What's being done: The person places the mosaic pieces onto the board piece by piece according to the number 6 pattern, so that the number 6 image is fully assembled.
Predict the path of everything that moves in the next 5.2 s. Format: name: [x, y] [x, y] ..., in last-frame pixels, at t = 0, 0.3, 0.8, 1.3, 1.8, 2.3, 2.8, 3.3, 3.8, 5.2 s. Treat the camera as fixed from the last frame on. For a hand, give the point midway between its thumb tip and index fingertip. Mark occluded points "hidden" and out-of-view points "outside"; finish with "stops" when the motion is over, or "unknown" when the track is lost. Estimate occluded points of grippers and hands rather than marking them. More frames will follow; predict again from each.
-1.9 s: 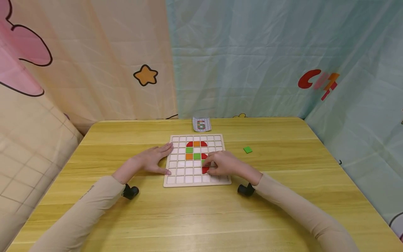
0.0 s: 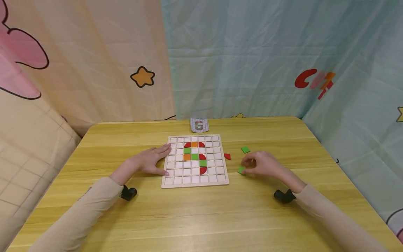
green square tile: [241, 170] [242, 171] [241, 170] [239, 168] [226, 164] [214, 164] [203, 165] [198, 169] stops
right hand: [241, 170] [242, 174] [242, 173] [239, 170] [226, 167] [213, 166] [203, 169] [197, 171] [195, 173] [198, 171]

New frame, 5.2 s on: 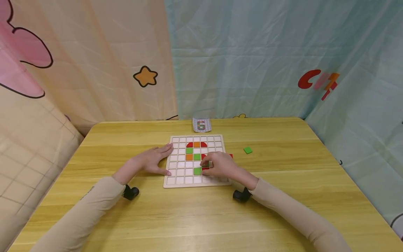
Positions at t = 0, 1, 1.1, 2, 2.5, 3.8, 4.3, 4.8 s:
red quarter-circle tile: [230, 155] [230, 155] [229, 156] [229, 156] [230, 157] [205, 160] [197, 165] [191, 170]
right hand: [200, 171] [228, 159] [229, 158] [230, 159] [231, 159] [207, 164] [197, 168] [191, 172]

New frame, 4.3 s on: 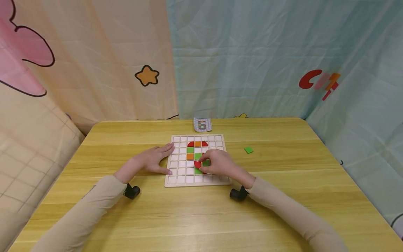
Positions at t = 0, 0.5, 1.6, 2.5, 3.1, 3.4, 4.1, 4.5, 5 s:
red quarter-circle tile: [198, 165] [192, 169] stops
right hand: [198, 168] [192, 172] [191, 172] [207, 158] [228, 152] [238, 151] [248, 149] [247, 151] [246, 152]

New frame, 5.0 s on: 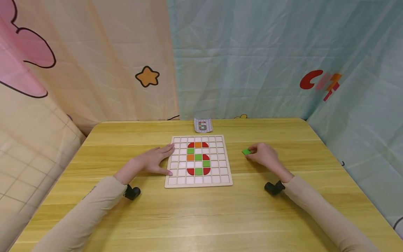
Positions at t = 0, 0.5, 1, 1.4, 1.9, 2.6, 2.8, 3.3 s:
green square tile: [246, 152] [241, 154] [239, 155] [232, 156] [218, 156] [198, 159] [196, 161] [191, 163]
right hand: [246, 153] [242, 156] [239, 156] [232, 158] [217, 158] [197, 162] [195, 163] [190, 164]

